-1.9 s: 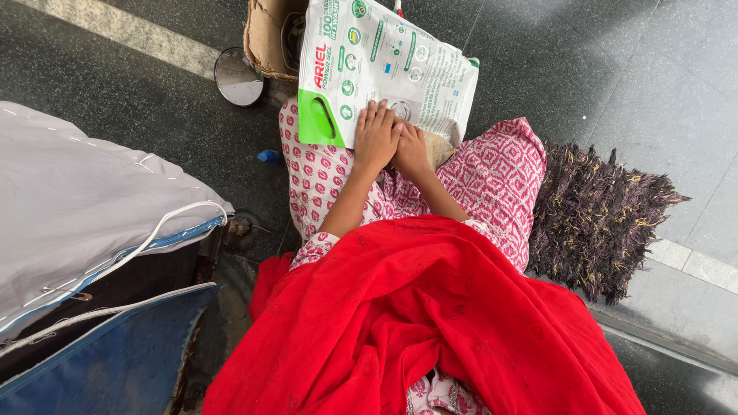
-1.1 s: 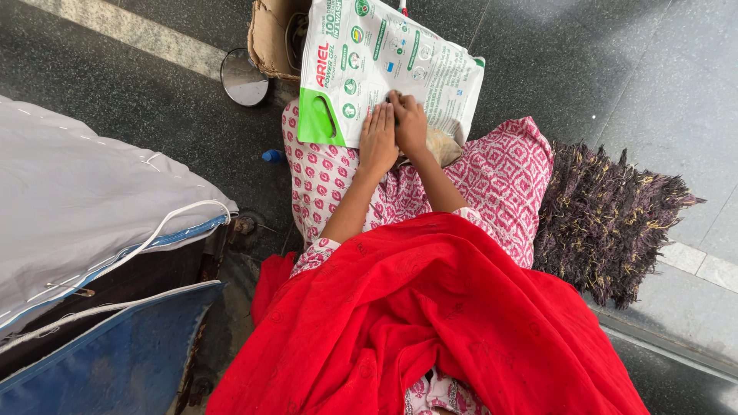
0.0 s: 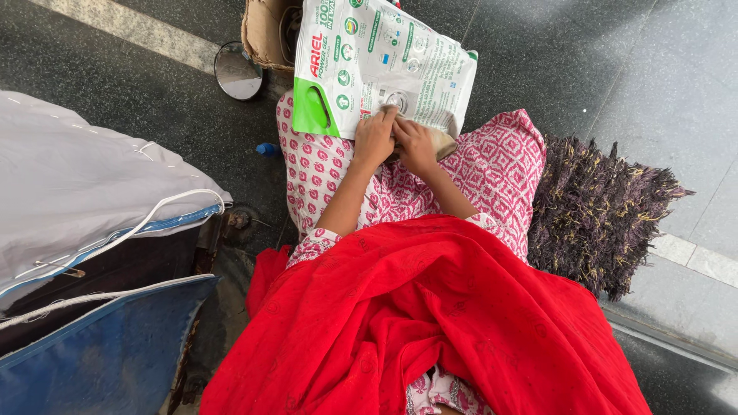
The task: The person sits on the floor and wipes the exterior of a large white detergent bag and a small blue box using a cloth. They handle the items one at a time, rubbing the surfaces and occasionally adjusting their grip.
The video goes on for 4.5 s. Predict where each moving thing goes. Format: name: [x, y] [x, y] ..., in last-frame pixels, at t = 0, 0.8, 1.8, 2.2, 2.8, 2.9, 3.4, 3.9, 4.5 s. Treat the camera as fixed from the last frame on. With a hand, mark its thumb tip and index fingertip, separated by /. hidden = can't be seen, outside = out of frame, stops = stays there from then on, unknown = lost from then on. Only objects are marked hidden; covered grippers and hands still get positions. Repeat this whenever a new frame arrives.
beige cloth: [438, 142] [405, 134] [432, 145] [433, 145] [427, 133] [422, 140] [429, 149] [413, 155] [424, 141]
left hand: [390, 134]/[394, 109] [384, 115]/[368, 94] [395, 121]/[391, 107] [399, 118]/[392, 105] [399, 119]/[389, 103] [397, 117]/[387, 102] [392, 111]/[386, 102] [392, 114]/[386, 103] [358, 107]/[361, 90]
right hand: [402, 147]/[392, 122] [437, 119]/[433, 114] [397, 139]/[408, 112] [391, 149]/[387, 124] [418, 137]/[445, 109] [412, 138]/[434, 107] [400, 155]/[390, 131] [422, 146]/[432, 141] [385, 134]/[387, 119]

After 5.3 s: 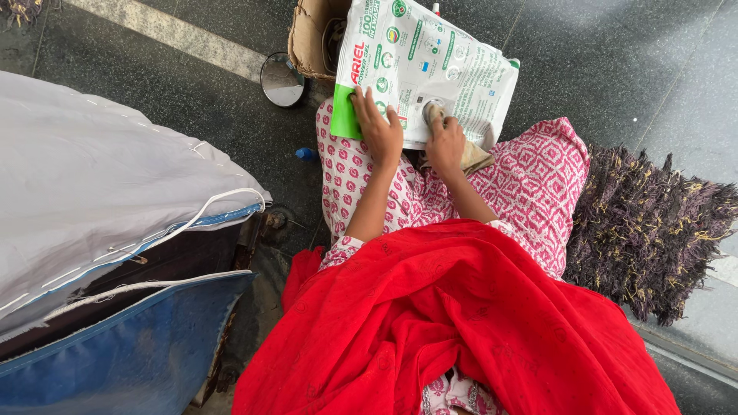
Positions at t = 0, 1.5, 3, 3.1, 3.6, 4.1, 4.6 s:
beige cloth: [467, 152] [456, 161] [454, 162] [452, 161] [452, 165] [444, 160] [447, 148]
left hand: [388, 106]/[367, 87] [385, 102]/[372, 101] [380, 109]/[366, 100] [380, 108]/[366, 100] [380, 108]/[365, 100] [403, 113]/[379, 87] [414, 122]/[392, 95]
right hand: [435, 136]/[435, 116] [406, 157]/[395, 140] [463, 146]/[485, 127] [473, 141]/[485, 127] [407, 145]/[400, 130] [468, 135]/[467, 113] [451, 123]/[450, 105]

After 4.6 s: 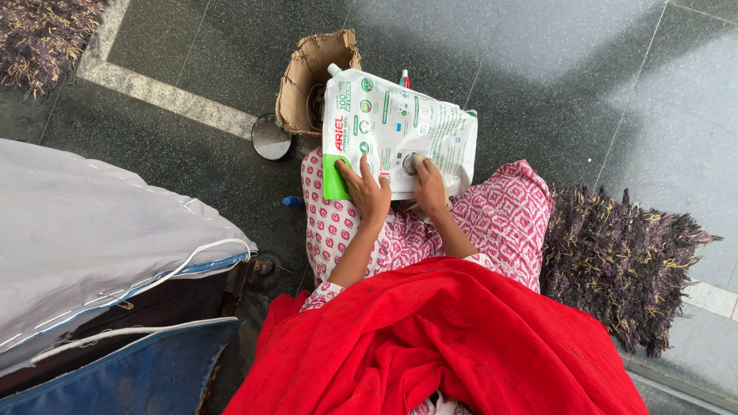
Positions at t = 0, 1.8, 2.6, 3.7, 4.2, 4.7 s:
white and green Ariel detergent bag: [398, 134] [389, 117] [402, 122] [404, 134] [405, 139] [410, 146]
beige cloth: [417, 198] [405, 174] [459, 160] [460, 152] [456, 173] [442, 160]
left hand: [384, 176]/[363, 153] [371, 148]/[366, 131] [348, 122]/[349, 130] [365, 142]/[366, 135] [358, 142]/[364, 138] [355, 142]/[366, 143]
right hand: [419, 177]/[417, 161] [674, 103]/[660, 89] [477, 143]/[475, 143] [415, 144]/[413, 127] [407, 153]/[404, 145] [362, 144]/[368, 117]

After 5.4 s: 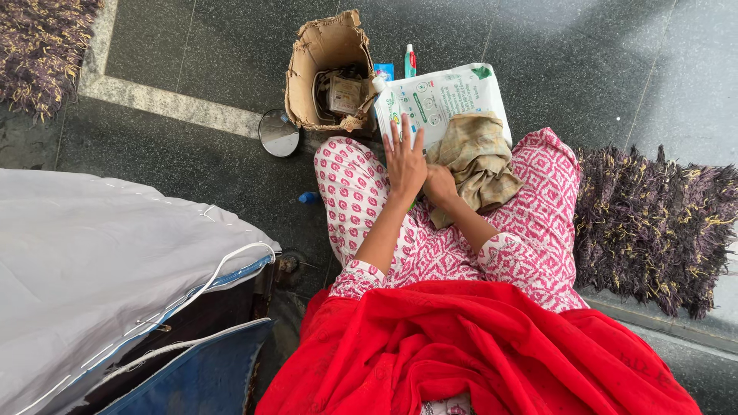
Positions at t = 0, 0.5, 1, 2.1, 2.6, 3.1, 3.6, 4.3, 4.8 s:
white and green Ariel detergent bag: [438, 119] [409, 99] [415, 111] [411, 130] [462, 78] [437, 84] [418, 88] [414, 99] [408, 111]
beige cloth: [475, 161] [468, 106] hidden [519, 68] [519, 68] [519, 68] [493, 86] [486, 91] [486, 91]
left hand: [416, 148]/[414, 123] [381, 103]/[376, 99] [388, 115]/[376, 94] [387, 133]/[368, 128] [434, 72]/[436, 78] unknown
right hand: [422, 174]/[417, 170] [495, 14]/[493, 10] unknown

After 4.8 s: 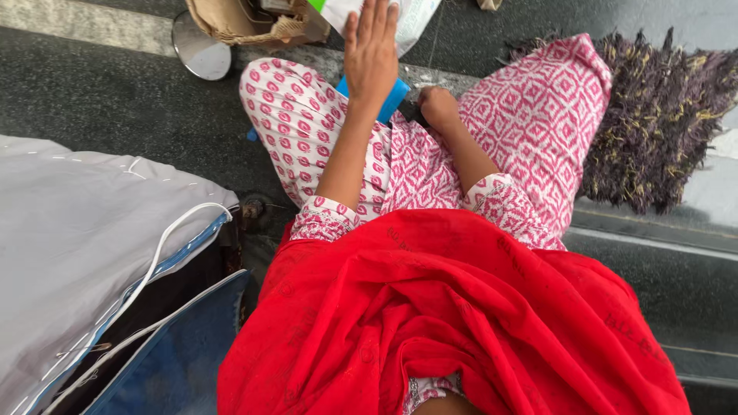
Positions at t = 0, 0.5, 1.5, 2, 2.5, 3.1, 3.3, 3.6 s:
white and green Ariel detergent bag: [386, 16] outside outside [385, 19] [386, 20] [369, 2] [371, 5] [374, 1]
beige cloth: [489, 5] [489, 5] [514, 19] [524, 9] [510, 43] [494, 46] [501, 37] [505, 33]
small blue Afresh box: [378, 97] [378, 97] [378, 97] [363, 95] [353, 91] [348, 64] stops
left hand: [390, 38]/[393, 2] [388, 34]/[401, 3] [422, 64]/[426, 52] [393, 80]/[396, 61] [390, 75]/[389, 71] [388, 61]/[381, 63] stops
right hand: [429, 100]/[427, 99] [474, 45]/[472, 37] [461, 74]/[468, 68] [481, 59]/[475, 63] [454, 118]/[435, 117] [413, 115]/[392, 111] [430, 88]/[413, 66] [422, 90]/[406, 77]

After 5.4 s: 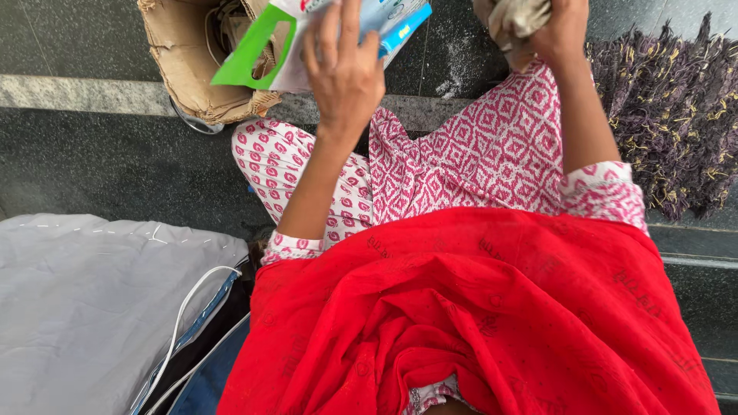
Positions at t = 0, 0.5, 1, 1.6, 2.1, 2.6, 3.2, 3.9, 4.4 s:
white and green Ariel detergent bag: [323, 35] [326, 65] [243, 91] [250, 101] [219, 135] [316, 112] [542, 6] outside outside
beige cloth: [513, 23] [444, 88] [508, 18] outside [391, 41] outside [448, 33] [408, 60] [407, 58]
small blue Afresh box: [398, 29] [309, 25] [219, 108] [212, 146] [118, 152] [260, 81] outside outside outside
left hand: [377, 57]/[369, 41] [285, 57]/[246, 46] [219, 134]/[179, 147] [205, 164]/[183, 181] [103, 204]/[70, 215] [260, 128]/[223, 145] outside outside outside
right hand: [519, 20]/outside [438, 103]/[422, 95] [550, 11]/outside outside [402, 61]/[388, 21] outside [422, 52]/outside [408, 104]/[402, 38] [406, 103]/[406, 54]

